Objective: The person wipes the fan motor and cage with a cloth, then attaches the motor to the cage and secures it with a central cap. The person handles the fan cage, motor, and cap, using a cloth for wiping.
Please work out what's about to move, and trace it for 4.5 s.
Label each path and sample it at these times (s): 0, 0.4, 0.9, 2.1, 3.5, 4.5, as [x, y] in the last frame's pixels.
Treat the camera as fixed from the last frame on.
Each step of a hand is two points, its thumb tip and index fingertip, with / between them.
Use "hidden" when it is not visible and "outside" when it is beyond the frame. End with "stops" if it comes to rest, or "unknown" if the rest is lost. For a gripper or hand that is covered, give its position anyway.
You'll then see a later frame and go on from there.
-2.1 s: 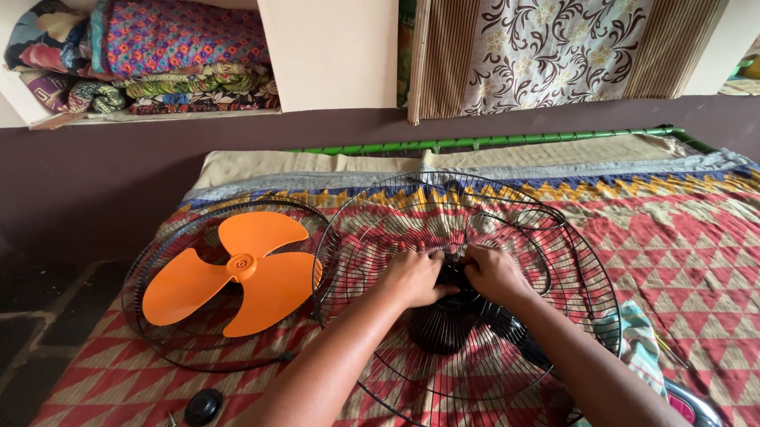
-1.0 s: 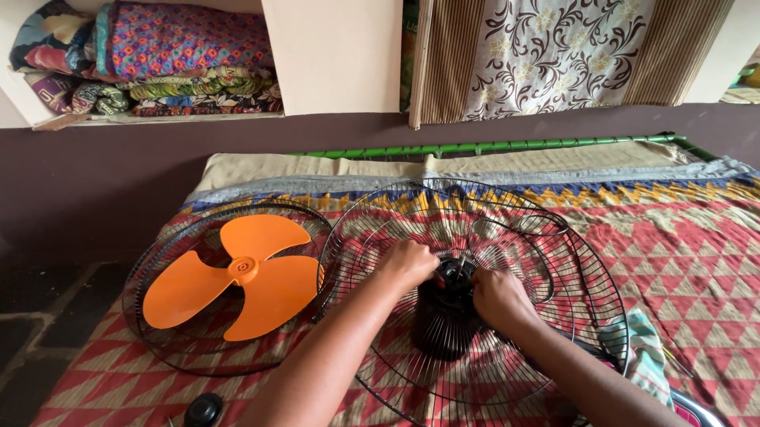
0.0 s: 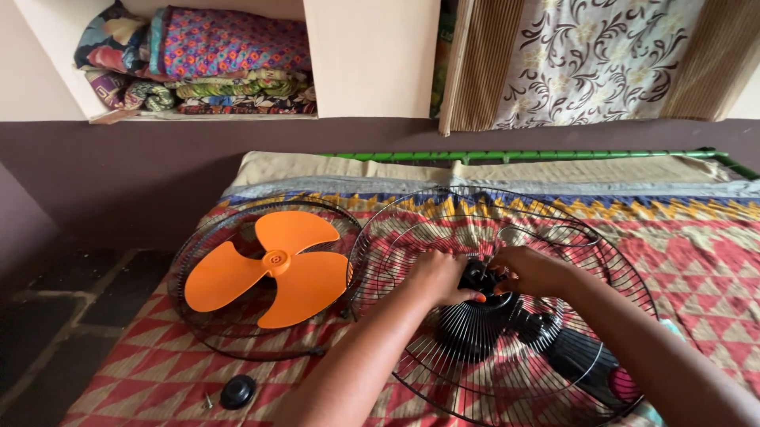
left hand: [481, 300]/[449, 271] [479, 322]/[445, 279] [474, 314]/[444, 279] [490, 302]/[460, 270] [473, 260]/[458, 266] [475, 287]/[450, 268]
right hand: [494, 292]/[489, 270] [485, 293]/[497, 270] [469, 289]/[502, 290] [498, 295]/[489, 266] [504, 271]/[509, 284] [500, 287]/[507, 294]

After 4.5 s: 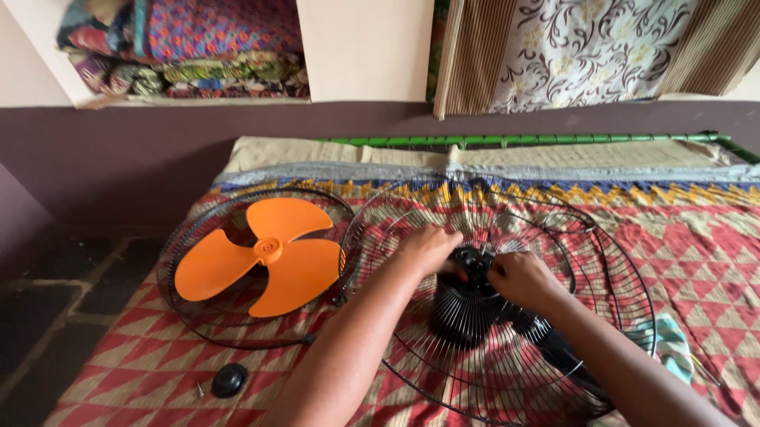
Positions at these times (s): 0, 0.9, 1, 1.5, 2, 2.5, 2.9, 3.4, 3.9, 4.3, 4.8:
black wire rear fan cage: [494, 297] [499, 289] [499, 287] [501, 287] [502, 288] [500, 288] [502, 285] [483, 282] [489, 286] stops
black fan motor with stand: [513, 316] [515, 309] [513, 308] [511, 308] [510, 311] [503, 311] [504, 308] [522, 303] [513, 307] stops
left hand: [468, 270]/[443, 250] [484, 283]/[436, 267] [484, 283]/[437, 266] [483, 287]/[440, 268] [464, 282]/[438, 268] [451, 266]/[437, 267] [445, 246]/[434, 254] [435, 239]/[426, 231] [459, 301]/[437, 252] [459, 301]/[442, 251] [458, 306]/[435, 265]
right hand: [493, 269]/[500, 276] [490, 243]/[489, 244] [491, 246]/[491, 246] [493, 253]/[494, 252] [495, 254]/[496, 262] [499, 256]/[499, 269] [504, 262]/[503, 274] [522, 252]/[515, 243] [472, 273]/[488, 259] [473, 272]/[488, 248] [482, 278]/[493, 255]

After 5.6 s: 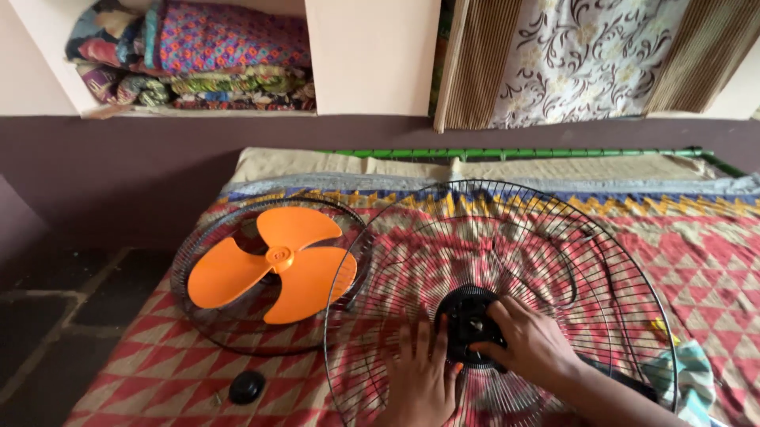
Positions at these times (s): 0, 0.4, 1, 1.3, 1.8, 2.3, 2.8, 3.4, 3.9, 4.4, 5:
black wire rear fan cage: [496, 323] [489, 336] [501, 281] [505, 286] [510, 284] [508, 290] [504, 292] [506, 292] [511, 291] [507, 290] [514, 290]
black fan motor with stand: [546, 358] [557, 367] [583, 314] [586, 315] [586, 316] [587, 319] [577, 315] [547, 315] [545, 312] [549, 310] [562, 309]
black cage locking cap: [474, 327] [465, 335] [490, 284] [491, 289] [494, 293] [493, 290] stops
left hand: [456, 363]/[438, 318] [448, 366]/[432, 324] [480, 309]/[460, 275] [468, 316]/[468, 303] [474, 323]/[472, 317] [479, 323]/[469, 305] [477, 318]/[464, 298] [478, 319]/[468, 301] [479, 320]/[467, 299] [479, 319]/[468, 298] [478, 320]/[461, 294]
right hand: [473, 345]/[490, 311] [465, 356]/[481, 325] [494, 306]/[510, 279] [499, 308]/[517, 285] [505, 307]/[520, 288] [502, 310]/[523, 279] [496, 313]/[500, 269] [502, 308]/[480, 274] [502, 318]/[468, 281] [496, 313]/[478, 283] [476, 300]/[503, 275]

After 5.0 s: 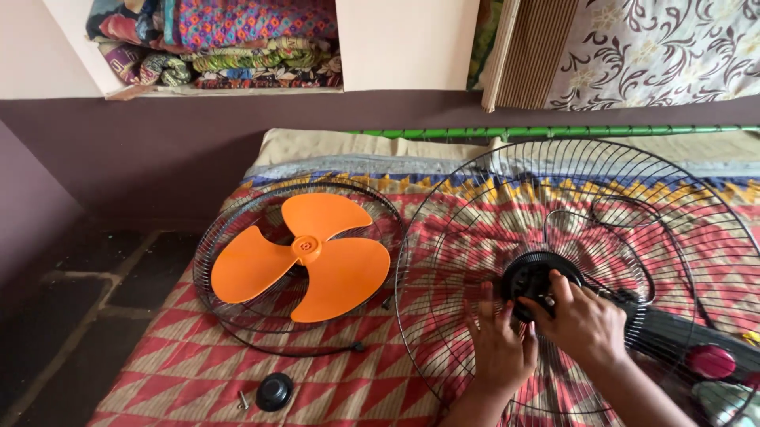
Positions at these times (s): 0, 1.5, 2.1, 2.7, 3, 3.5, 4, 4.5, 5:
black wire rear fan cage: [575, 294] [565, 301] [570, 299] [563, 298] [570, 298] [565, 304] stops
black fan motor with stand: [636, 320] [670, 336] [613, 330] [621, 324] [631, 325] [627, 324] [651, 336] stops
right hand: [526, 303]/[558, 274] [544, 316]/[548, 270] [539, 316]/[524, 274] [530, 315]/[527, 272] [522, 300]/[551, 278] [516, 288]/[554, 290] [550, 323]/[576, 277] [535, 320]/[528, 272] [528, 317]/[536, 279]

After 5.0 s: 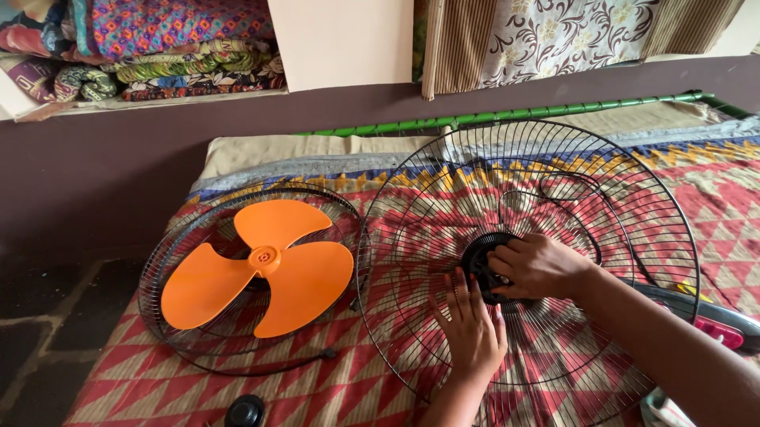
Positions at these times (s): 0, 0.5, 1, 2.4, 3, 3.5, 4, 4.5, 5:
black wire rear fan cage: [525, 275] [525, 275] [521, 277] [520, 273] [514, 269] [526, 267] [523, 263] stops
black fan motor with stand: [606, 292] [605, 292] [606, 292] [631, 299] [582, 281] [578, 285] [580, 288] [580, 289] [584, 282]
black cage locking cap: [493, 267] [492, 267] [495, 267] [500, 263] [494, 260] [496, 262] [496, 262] [501, 257] [502, 249]
left hand: [496, 305]/[468, 276] [495, 305]/[468, 276] [495, 304]/[469, 276] [505, 290]/[464, 256] [508, 292]/[468, 257] [508, 289]/[475, 253] [500, 286]/[463, 281] [502, 281]/[468, 274] [521, 279]/[477, 252]
right hand: [493, 295]/[496, 258] [490, 294]/[498, 258] [490, 290]/[497, 257] [520, 285]/[496, 237] [517, 276]/[501, 249] [515, 272]/[496, 251] [509, 279]/[498, 252] [517, 276]/[496, 245] [517, 267]/[494, 231]

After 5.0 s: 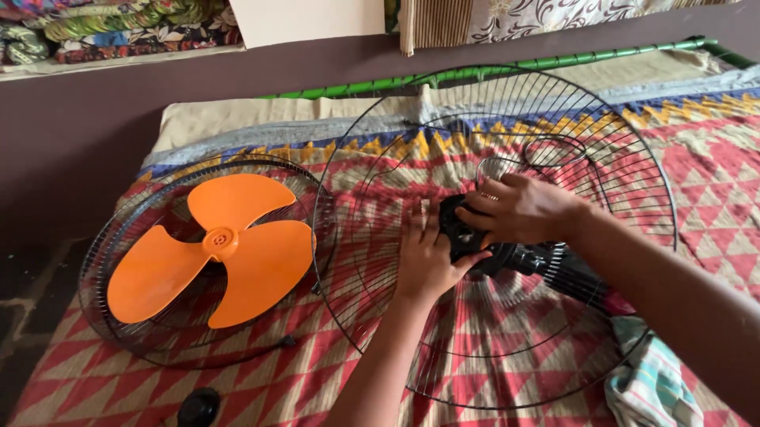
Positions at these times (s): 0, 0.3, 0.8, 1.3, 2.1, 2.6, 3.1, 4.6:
black wire rear fan cage: [494, 237] [493, 241] [480, 250] [485, 245] [489, 245] [489, 247] [485, 250] [478, 242]
black fan motor with stand: [553, 263] [543, 271] [542, 278] [528, 275] [546, 264] [543, 272] [554, 277] [558, 281]
black cage locking cap: [467, 229] [461, 236] [450, 245] [451, 237] [454, 237] [452, 235] [453, 238] [444, 236]
left hand: [488, 260]/[443, 230] [483, 267]/[438, 243] [431, 280]/[426, 270] [422, 275]/[427, 255] [426, 270]/[429, 252] [432, 262]/[424, 240] [467, 263]/[430, 243] [456, 258]/[415, 241]
right hand: [483, 248]/[459, 208] [478, 255]/[454, 218] [451, 277]/[442, 229] [447, 267]/[446, 231] [448, 258]/[455, 216] [444, 261]/[457, 218] [464, 277]/[478, 237] [468, 294]/[491, 246]

